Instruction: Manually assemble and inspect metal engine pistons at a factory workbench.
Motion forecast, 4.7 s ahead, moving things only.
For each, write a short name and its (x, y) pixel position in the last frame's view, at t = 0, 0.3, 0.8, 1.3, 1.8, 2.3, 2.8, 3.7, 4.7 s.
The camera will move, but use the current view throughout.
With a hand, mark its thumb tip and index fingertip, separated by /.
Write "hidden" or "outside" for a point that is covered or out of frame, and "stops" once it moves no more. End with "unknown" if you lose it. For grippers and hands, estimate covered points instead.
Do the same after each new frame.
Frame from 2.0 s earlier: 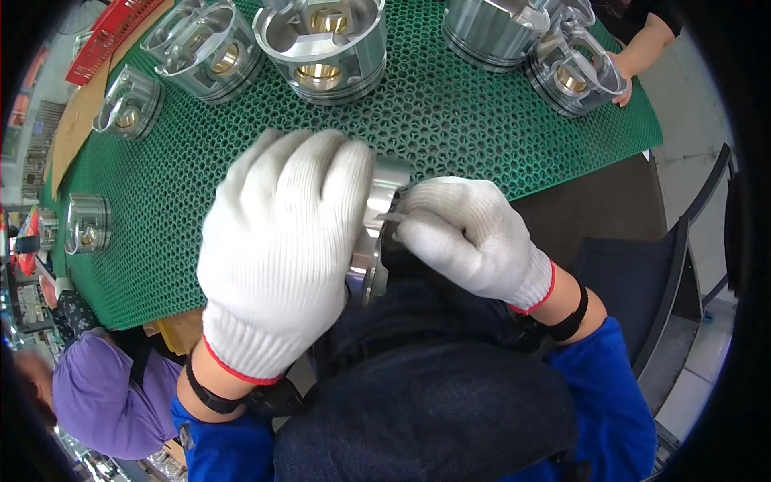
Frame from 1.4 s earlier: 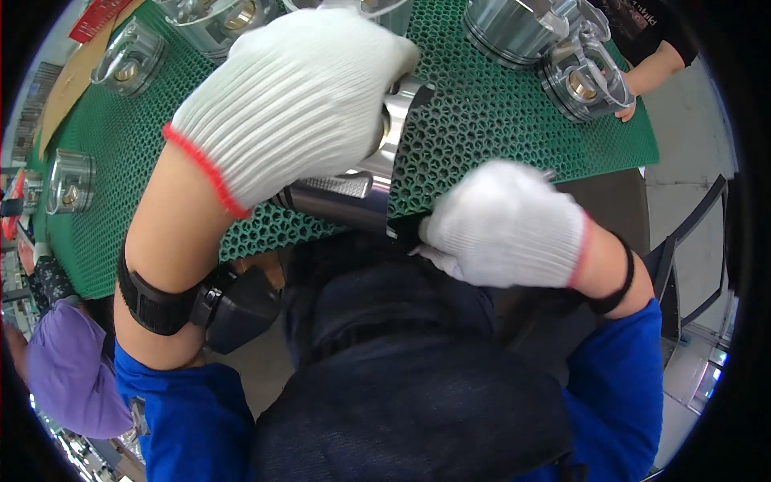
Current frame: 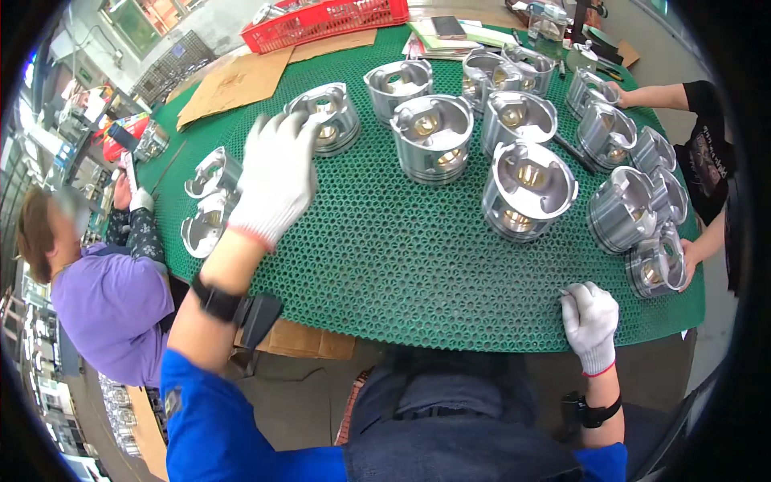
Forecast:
silver metal piston: (325, 118) (309, 129) (365, 313) (391, 299) (477, 332) (479, 305) (480, 302) (475, 317) (501, 302)
small metal deburring tool: (563, 293) (560, 293) (569, 285) (568, 290) (509, 331) (489, 343) (517, 360) hidden (508, 366)
left hand: (294, 159)/(300, 123) (310, 144)/(301, 128) (376, 353)/(367, 317) (371, 300)/(352, 271) (467, 333)/(500, 292) (494, 271)/(512, 240) (494, 276)/(520, 234) (470, 294)/(490, 249) (520, 263)/(543, 232)
right hand: (566, 297)/(570, 292) (562, 300)/(567, 294) (573, 286)/(574, 278) (571, 294)/(573, 285) (512, 341)/(506, 338) (494, 349)/(502, 343) (538, 366)/(553, 361) (545, 352)/(522, 360) (517, 365)/(530, 364)

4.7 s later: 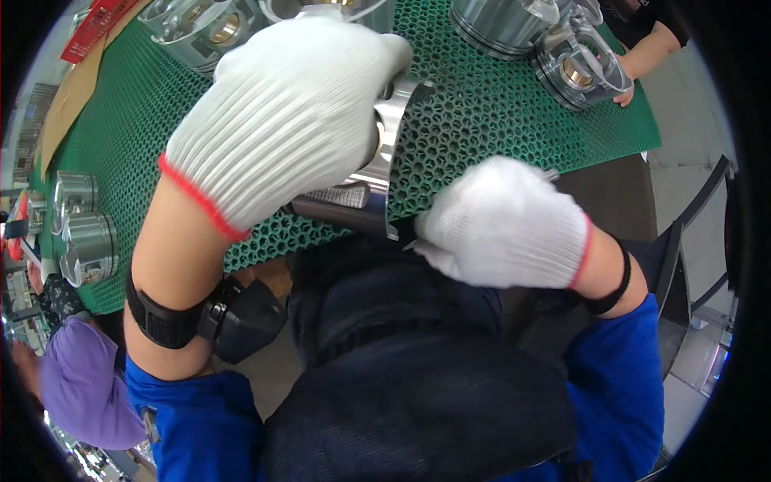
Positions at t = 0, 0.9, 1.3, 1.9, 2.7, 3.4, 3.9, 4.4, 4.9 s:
silver metal piston: (359, 163) (200, 145) (139, 135) (96, 129) stops
silver metal piston: (331, 10) (331, 10) (331, 10) (232, 206) (214, 182) (346, 205) (351, 176) (338, 146) (235, 179)
small metal deburring tool: (412, 245) (449, 151) (460, 120) (476, 121) (477, 116) (416, 205) (373, 208) (361, 186) hidden
left hand: (363, 100)/(383, 52) (213, 220)/(195, 160) (143, 82)/(131, 36) (254, 250)/(247, 236) (258, 240)/(206, 206) (332, 206)/(345, 136) (352, 151)/(368, 82) (350, 79)/(362, 51) (283, 251)/(149, 204)
right hand: (422, 240)/(446, 232) (575, 207)/(577, 179) (462, 124)/(473, 115) (477, 122)/(483, 109) (474, 125)/(477, 110) (431, 217)/(421, 209) (379, 218)/(386, 207) (391, 187)/(416, 172) (447, 249)/(439, 240)

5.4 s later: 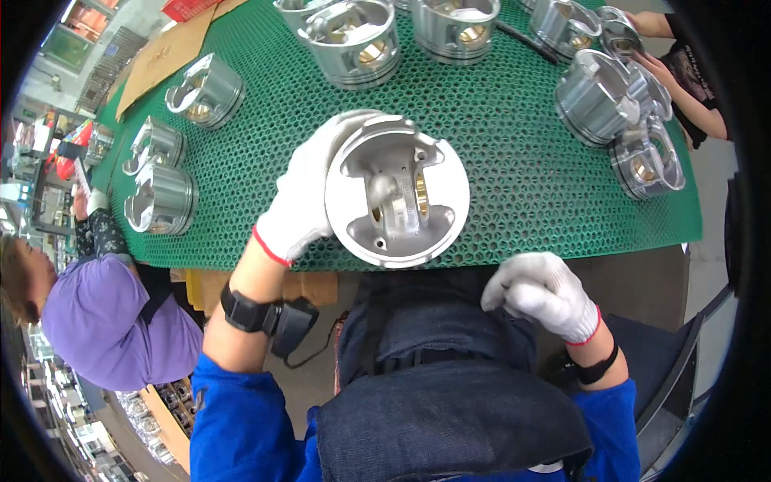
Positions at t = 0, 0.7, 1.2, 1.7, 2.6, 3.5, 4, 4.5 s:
silver metal piston: (396, 190) (460, 210) (445, 181) (215, 140) stops
silver metal piston: (352, 42) (352, 42) (352, 42) (352, 42) (352, 34) (352, 215) (320, 141) (443, 222)
small metal deburring tool: hidden (488, 233) (485, 266) (515, 231) (552, 181) (562, 185) (558, 185) hidden
left hand: (373, 181)/(370, 125) (471, 181)/(492, 138) (471, 128)/(485, 106) (303, 319)/(308, 260) (360, 49)/(352, 28) (359, 248)/(346, 202) (320, 201)/(302, 168) (439, 195)/(466, 148)
right hand: (507, 293)/(489, 300) (497, 236)/(497, 230) (504, 264)/(521, 257) (556, 185)/(561, 178) (555, 189)/(559, 182) (564, 185)/(566, 177) (564, 188)/(565, 178) (536, 263)/(524, 259)

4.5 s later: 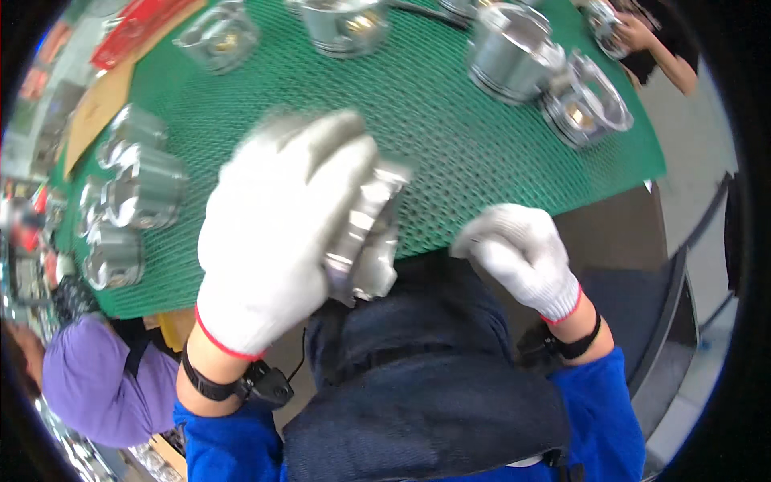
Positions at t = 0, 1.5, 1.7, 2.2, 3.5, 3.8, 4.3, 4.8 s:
silver metal piston: (349, 229) (264, 199) (291, 190) (386, 224) (270, 173) (256, 191) (260, 179) (121, 328)
small metal deburring tool: hidden (457, 260) (458, 250) (460, 225) hidden hidden hidden (500, 181)
left hand: (343, 199)/(358, 144) (275, 227)/(208, 166) (290, 266)/(191, 191) (376, 210)/(392, 154) (249, 164)/(216, 107) (279, 332)/(253, 249) (303, 254)/(292, 216) (138, 321)/(121, 312)
right hand: (473, 249)/(461, 246) (466, 269)/(464, 264) (453, 291)/(444, 296) (472, 232)/(452, 243) (646, 195)/(623, 152) (713, 329)/(700, 334) (695, 320)/(673, 339) (505, 190)/(498, 189)

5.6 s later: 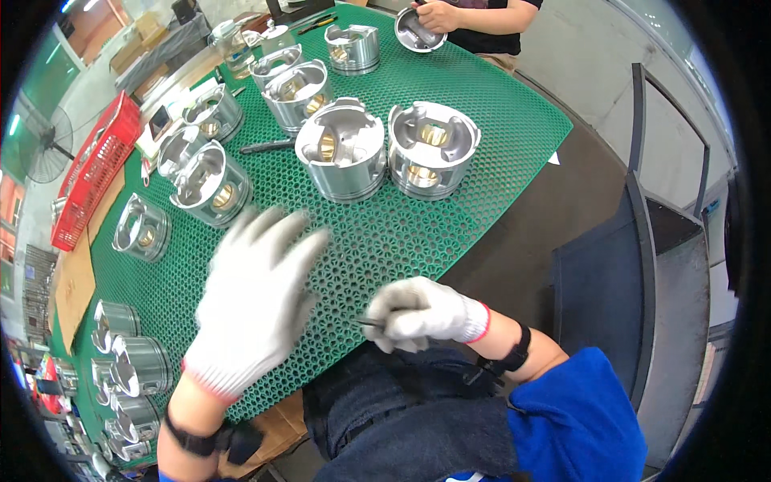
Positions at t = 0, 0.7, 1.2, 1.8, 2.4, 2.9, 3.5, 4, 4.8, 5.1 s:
silver metal piston: (431, 149) (303, 333) (261, 373) (225, 387) (195, 361) (236, 357) (279, 340) (278, 329) (226, 370) (237, 352)
small metal deburring tool: (370, 323) (431, 346) (323, 284) (328, 286) (335, 289) (336, 335) (292, 396) (297, 353) (356, 282) (358, 280)
left hand: (296, 295)/(313, 231) (292, 373)/(279, 341) (276, 399)/(262, 385) (209, 404)/(208, 369) (228, 390)/(204, 385) (213, 355)/(185, 327) (264, 326)/(249, 296) (257, 292)/(252, 268) (239, 383)/(193, 373) (241, 403)/(193, 383)
right hand: (389, 331)/(368, 331) (438, 352)/(422, 353) (327, 294)/(323, 295) (332, 300)/(332, 300) (335, 296)/(317, 275) (337, 346)/(331, 339) (300, 396)/(317, 382) (306, 359)/(309, 341) (356, 283)/(364, 275) (363, 284)/(362, 275)

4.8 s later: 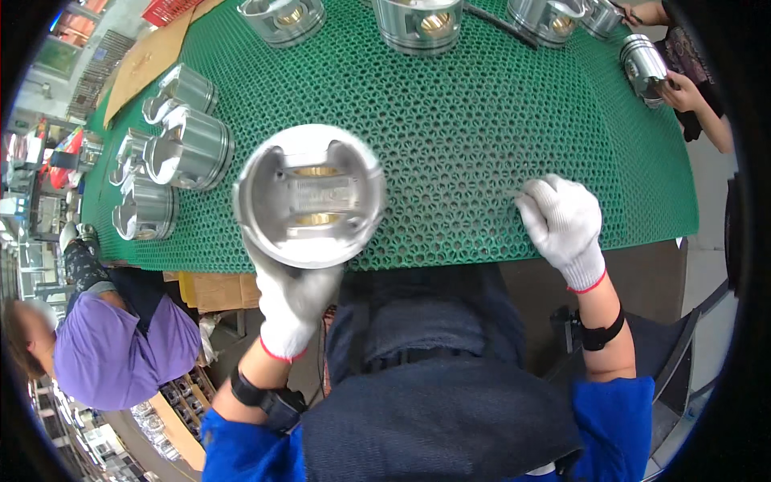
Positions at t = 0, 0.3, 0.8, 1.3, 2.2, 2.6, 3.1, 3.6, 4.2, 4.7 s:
silver metal piston: (310, 195) (345, 182) (442, 232) (445, 194) (338, 173) (328, 190) (124, 275) (110, 232) stops
silver metal piston: (644, 69) (644, 69) (644, 69) (644, 69) (644, 69) (644, 69) (644, 69) (644, 69) (663, 122) (468, 164)
small metal deburring tool: (516, 196) (522, 197) (498, 235) (478, 232) (528, 177) (520, 177) (510, 177) (499, 178) (536, 268) (556, 292)
left hand: (324, 217)/(259, 179) (311, 243)/(253, 189) (439, 224)/(470, 172) (467, 143)/(477, 113) (295, 280)/(282, 212) (350, 274)/(340, 240) (150, 274)/(134, 268) (92, 222)/(76, 215) (636, 156)/(666, 128) (423, 195)/(415, 167)
right hand: (516, 197)/(527, 196) (524, 204)/(529, 195) (505, 243)/(498, 241) (484, 238)/(501, 231) (528, 180)/(535, 175) (542, 180)/(543, 173) (542, 173)/(542, 165) (503, 185)/(524, 187) (544, 275)/(559, 273) (554, 302)/(555, 288)

